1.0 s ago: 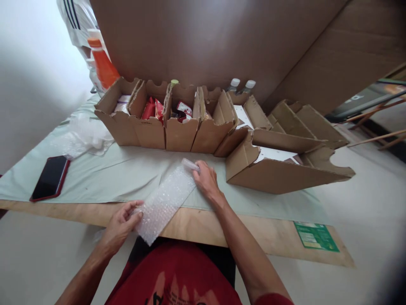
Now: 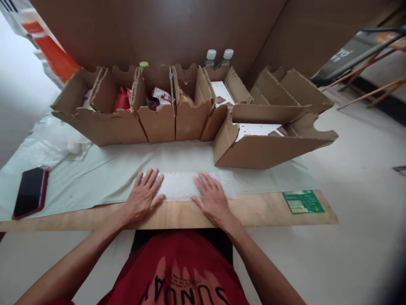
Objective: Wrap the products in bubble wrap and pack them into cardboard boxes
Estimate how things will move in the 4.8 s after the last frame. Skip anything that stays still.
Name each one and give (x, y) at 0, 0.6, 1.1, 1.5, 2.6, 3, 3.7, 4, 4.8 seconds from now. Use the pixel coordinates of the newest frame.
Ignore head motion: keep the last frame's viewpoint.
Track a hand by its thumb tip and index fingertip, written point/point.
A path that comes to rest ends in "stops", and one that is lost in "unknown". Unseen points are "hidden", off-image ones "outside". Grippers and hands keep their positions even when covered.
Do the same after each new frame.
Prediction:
clear bubble wrap strip: (180, 185) (188, 187) (189, 192) (183, 189) (165, 194) (169, 193) (172, 177) (172, 175) (169, 175)
left hand: (163, 193)/(164, 177) (153, 182)/(158, 178) (141, 199)/(150, 193) (181, 195)/(181, 174) (154, 211)/(153, 189) (158, 214)/(166, 203) (160, 194)/(160, 202) (159, 194)/(158, 192) (162, 200)/(164, 190)
right hand: (191, 195)/(191, 179) (225, 181)/(221, 178) (247, 201)/(235, 193) (175, 192)/(174, 174) (189, 154)/(184, 152) (200, 208)/(185, 188) (186, 201)/(184, 187) (181, 205)/(173, 200) (178, 196)/(172, 190)

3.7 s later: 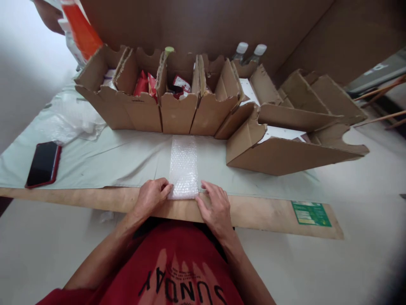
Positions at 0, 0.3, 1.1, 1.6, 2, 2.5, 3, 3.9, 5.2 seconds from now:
clear bubble wrap strip: (184, 169) (183, 168) (182, 167) (181, 167) (182, 175) (178, 185) (193, 202) (216, 188) (351, 137)
left hand: (170, 185)/(169, 193) (169, 185)/(167, 183) (173, 191)/(176, 182) (173, 182)/(174, 172) (172, 175)/(173, 168) (179, 190)/(178, 182) (194, 206)/(196, 198) (217, 185)/(210, 187) (265, 148)/(282, 142)
right hand: (197, 195)/(197, 181) (190, 198)/(182, 193) (188, 189)/(183, 183) (188, 187)/(183, 178) (188, 187)/(187, 176) (187, 189)/(184, 183) (203, 202)/(198, 195) (228, 189)/(221, 182) (335, 145)/(342, 145)

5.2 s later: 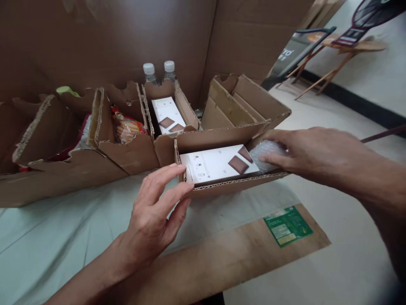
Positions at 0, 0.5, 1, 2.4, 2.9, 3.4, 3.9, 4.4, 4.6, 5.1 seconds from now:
clear bubble wrap strip: (266, 155) (261, 160) (242, 185) stops
open cardboard box with white carton: (232, 165) (232, 165) (232, 165) (130, 196) (140, 194) (211, 202) (226, 196) (255, 193) (251, 190) (244, 162)
left hand: (181, 194)/(193, 186) (183, 192)/(195, 187) (184, 202)/(171, 168) outside/(10, 236) (49, 303)/(32, 236) outside/(153, 255) outside/(191, 259) (203, 191)/(189, 164) (216, 211)/(202, 180) (218, 194)/(207, 170)
right hand: (265, 153)/(272, 149) (250, 154)/(257, 155) (284, 181)/(286, 163) (149, 297)/(178, 220) (158, 256)/(178, 195) (259, 197)/(237, 170) (288, 195)/(267, 178) (272, 270)/(289, 251) (255, 237)/(267, 218) (242, 208)/(249, 194)

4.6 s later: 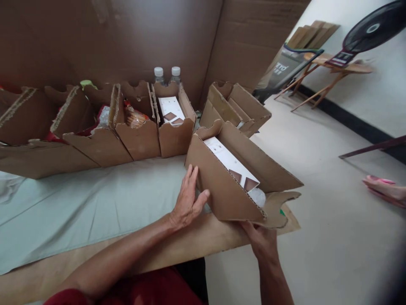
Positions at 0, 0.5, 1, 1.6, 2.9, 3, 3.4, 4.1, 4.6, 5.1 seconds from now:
open cardboard box with white carton: (238, 178) (234, 155) (212, 122) (201, 105) stops
open cardboard box with white carton: (174, 119) (174, 119) (174, 119) (174, 116) (195, 157) (196, 154) (203, 152) (204, 147) (198, 144) (195, 145)
left hand: (207, 188)/(197, 165) (210, 176)/(202, 159) (203, 187)/(201, 172) (182, 235)/(190, 222) (161, 205)/(148, 179) (163, 201)/(149, 174) (163, 196)/(149, 169) (157, 187)/(150, 156) (147, 181)/(151, 165) (152, 185)/(156, 166)
right hand: (237, 212)/(248, 201) (228, 190)/(236, 182) (205, 148)/(212, 159) (177, 137)/(174, 124) (210, 171)/(215, 166) (209, 168)/(214, 162) (210, 171)/(214, 164) (207, 172)/(217, 163) (208, 168)/(219, 144) (158, 165)/(161, 163)

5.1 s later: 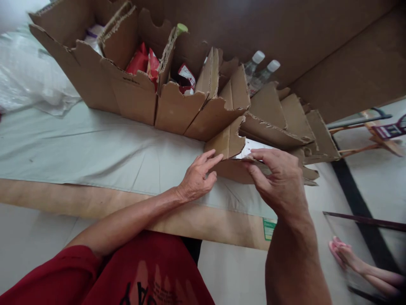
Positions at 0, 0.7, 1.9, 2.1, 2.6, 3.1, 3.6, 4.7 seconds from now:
clear bubble wrap strip: hidden hidden hidden hidden (9, 63) (111, 155) (177, 200) (189, 196)
left hand: (212, 172)/(224, 156) (214, 166)/(233, 157) (169, 184)/(175, 173) (58, 116)/(64, 104) (2, 45)/(7, 51) (123, 196)/(132, 193) (172, 212)/(181, 204) (149, 183)/(148, 176)
right hand: (244, 161)/(243, 160) (244, 158)/(241, 158) (210, 194)/(216, 183) (194, 193)/(198, 184) (194, 192)/(198, 183) (167, 190)/(167, 174) (203, 204)/(196, 193) (226, 202)/(226, 197)

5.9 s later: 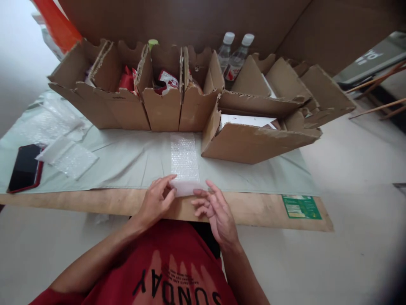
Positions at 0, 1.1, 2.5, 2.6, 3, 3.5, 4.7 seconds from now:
clear bubble wrap strip: (185, 166) (183, 167) (173, 187) (176, 189) (197, 192) (366, 177) hidden
left hand: (171, 192)/(176, 178) (174, 187)/(177, 177) (171, 189)/(163, 173) (175, 189)/(166, 172) (194, 188)/(187, 170) (297, 123)/(306, 137) (271, 137)/(272, 145)
right hand: (211, 195)/(205, 183) (192, 194)/(186, 188) (180, 193)/(175, 186) (180, 197)/(176, 190) (207, 200)/(202, 190) (373, 188)/(363, 181) (288, 133)/(281, 137)

